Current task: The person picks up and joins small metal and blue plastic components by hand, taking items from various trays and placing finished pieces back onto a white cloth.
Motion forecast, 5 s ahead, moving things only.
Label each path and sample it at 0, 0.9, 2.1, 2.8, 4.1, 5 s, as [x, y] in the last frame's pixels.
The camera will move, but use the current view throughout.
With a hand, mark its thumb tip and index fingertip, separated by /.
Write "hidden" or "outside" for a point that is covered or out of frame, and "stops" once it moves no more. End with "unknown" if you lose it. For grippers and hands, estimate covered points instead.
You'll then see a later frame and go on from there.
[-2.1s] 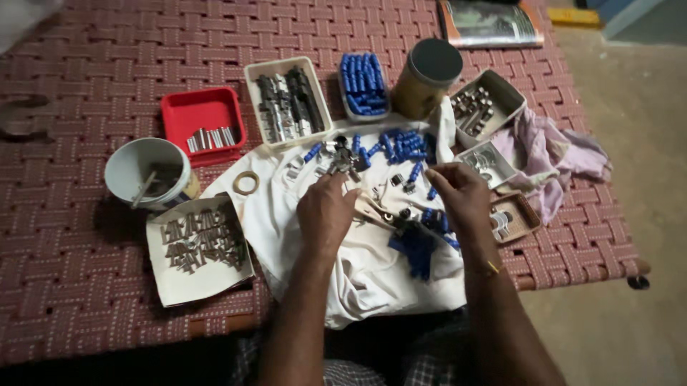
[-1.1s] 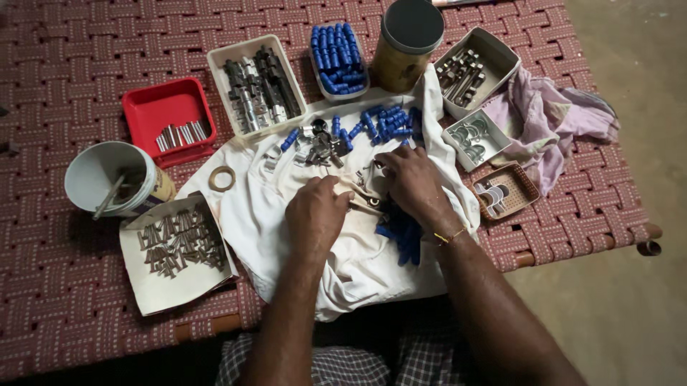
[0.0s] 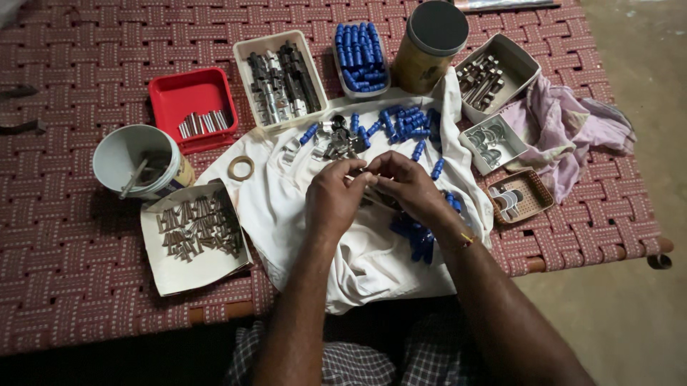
small metal bushing: [365, 172] [360, 162] [304, 67] hidden hidden hidden
curved silver bearing shell: hidden hidden hidden hidden [342, 151] [367, 171]
left hand: [371, 175]/[363, 166] [345, 155]/[344, 155] [337, 167]/[339, 169] [325, 157]/[325, 163] [334, 159]/[332, 161] [359, 161]/[359, 156]
right hand: [371, 178]/[368, 169] [361, 176]/[358, 162] [297, 73]/[293, 62] [410, 155]/[419, 143] [350, 152]/[345, 138] [378, 180]/[379, 175]

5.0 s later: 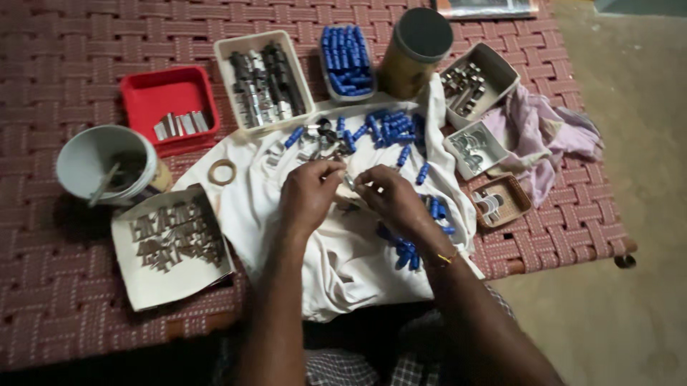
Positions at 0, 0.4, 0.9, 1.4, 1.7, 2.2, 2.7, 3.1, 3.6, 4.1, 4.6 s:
curved silver bearing shell: [350, 181] [351, 178] [418, 140] [500, 136] [495, 142] [488, 148] [492, 146] hidden hidden hidden hidden
left hand: [342, 172]/[341, 166] [342, 172]/[337, 179] [349, 169]/[343, 183] [352, 170]/[348, 180] [352, 168]/[346, 181] [352, 169]/[346, 182] [344, 167]/[337, 182] [318, 162]/[313, 176] [307, 163]/[300, 173] [308, 169]/[300, 171] [318, 158]/[312, 162]
right hand: [361, 190]/[362, 185] [354, 192]/[355, 172] [421, 148]/[418, 138] [504, 136]/[505, 132] [501, 142]/[499, 141] [497, 154]/[490, 146] [497, 148]/[494, 145] [449, 145]/[439, 129] [373, 179]/[372, 170] [353, 186]/[348, 167] [349, 161]/[347, 146]

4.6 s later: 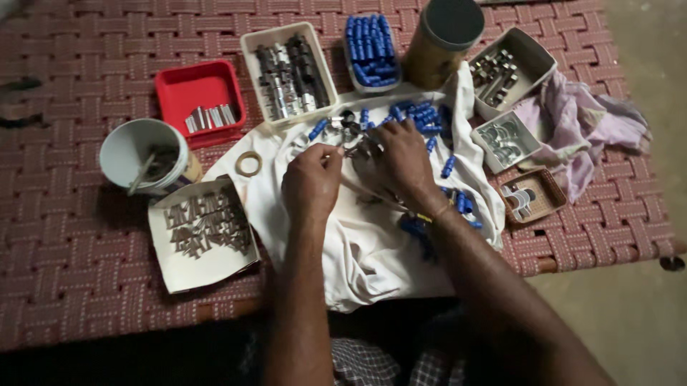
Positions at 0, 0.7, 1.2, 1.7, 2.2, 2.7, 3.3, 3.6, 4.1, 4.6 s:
curved silver bearing shell: hidden [353, 136] [380, 163] [381, 166] [374, 161] [378, 164] [382, 164] [387, 164] [438, 157] [529, 144]
left hand: [340, 149]/[334, 154] [336, 145]/[331, 150] [360, 160]/[357, 156] [376, 169]/[377, 167] [371, 165]/[368, 164] [373, 168]/[370, 163] [380, 164]/[377, 163] [379, 162]/[372, 163] [379, 163]/[376, 160] [375, 158]/[373, 153]
right hand: [372, 152]/[370, 137] [360, 131]/[359, 125] [388, 169]/[391, 165] [391, 168]/[386, 163] [389, 173]/[379, 156] [389, 173]/[384, 162] [389, 171]/[383, 168] [397, 173]/[397, 171] [437, 160]/[440, 160] [530, 147]/[536, 149]

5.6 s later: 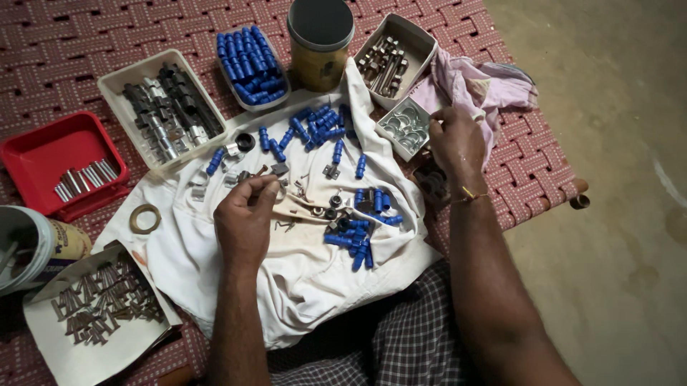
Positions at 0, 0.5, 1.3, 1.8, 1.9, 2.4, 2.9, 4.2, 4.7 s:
curved silver bearing shell: [432, 121] [434, 118] [442, 108] [435, 119] [433, 120] [434, 125] [431, 127] hidden hidden
left hand: [275, 185]/[272, 179] [276, 185]/[273, 180] [277, 188]/[274, 181] [276, 189]/[273, 182] [275, 190]/[274, 183] [278, 188]/[275, 183] [278, 191]/[275, 185] [241, 187]/[237, 181] [246, 196]/[240, 192]
right hand: [431, 122]/[436, 121] [435, 121]/[440, 117] [441, 108]/[444, 109] [432, 123]/[436, 120] [433, 126]/[436, 122] [430, 130]/[439, 128] [432, 133]/[442, 130] [426, 121]/[435, 118] [300, 171]/[311, 170]

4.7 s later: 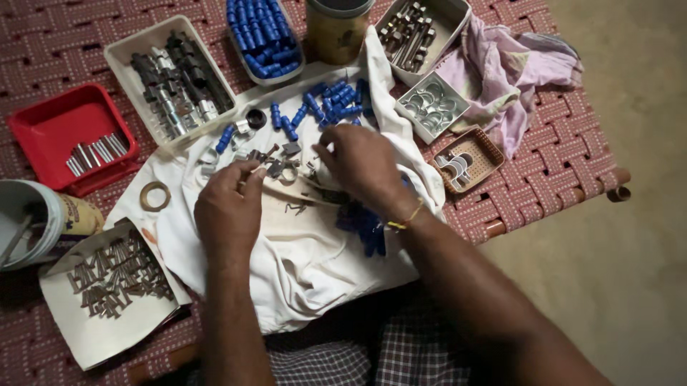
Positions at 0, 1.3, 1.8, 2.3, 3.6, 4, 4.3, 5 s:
curved silver bearing shell: [288, 174] [289, 168] [294, 165] [300, 162] [450, 105] [448, 104] [445, 101] hidden
left hand: [260, 171]/[254, 166] [276, 177]/[272, 170] [286, 175]/[283, 169] [294, 173]/[290, 175] [297, 170]/[294, 168] [297, 171]/[294, 169] [294, 171]/[291, 169] [276, 168]/[273, 166]
right hand: [316, 147]/[327, 146] [299, 179]/[283, 161] [296, 159]/[295, 167] [305, 152]/[303, 157] [456, 100]/[455, 96] [452, 102]/[451, 97] [454, 99]/[450, 94] [361, 127]/[359, 122]

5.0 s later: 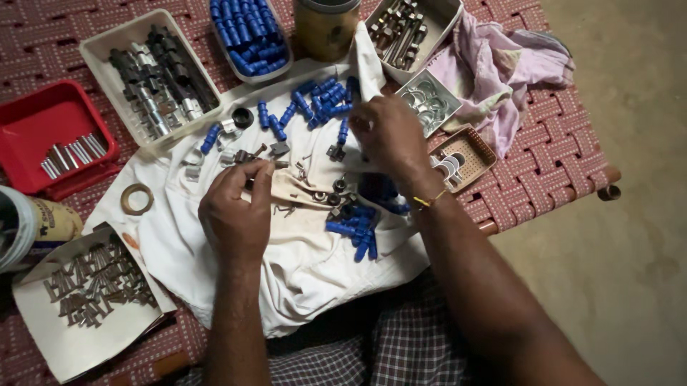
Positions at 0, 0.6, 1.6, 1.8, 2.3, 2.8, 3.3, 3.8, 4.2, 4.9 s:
small dark metal bushing: [336, 153] [328, 162] [263, 175] [245, 174] [208, 182] [190, 143] [151, 92] [149, 87] hidden hidden
left hand: [265, 167]/[263, 165] [269, 169]/[264, 168] [269, 173]/[272, 170] [256, 168]/[261, 169] [241, 157]/[247, 158] [183, 151]/[189, 149] [130, 155]/[141, 147] [137, 154]/[153, 149] [139, 155]/[154, 151] [199, 163]/[195, 162]
right hand: [353, 124]/[351, 120] [331, 157]/[339, 149] [281, 182]/[277, 167] [273, 186]/[262, 170] [263, 178]/[247, 163] [236, 141]/[227, 123] [186, 93]/[181, 80] [183, 86]/[171, 67] [239, 126]/[233, 103] [303, 171]/[307, 160]

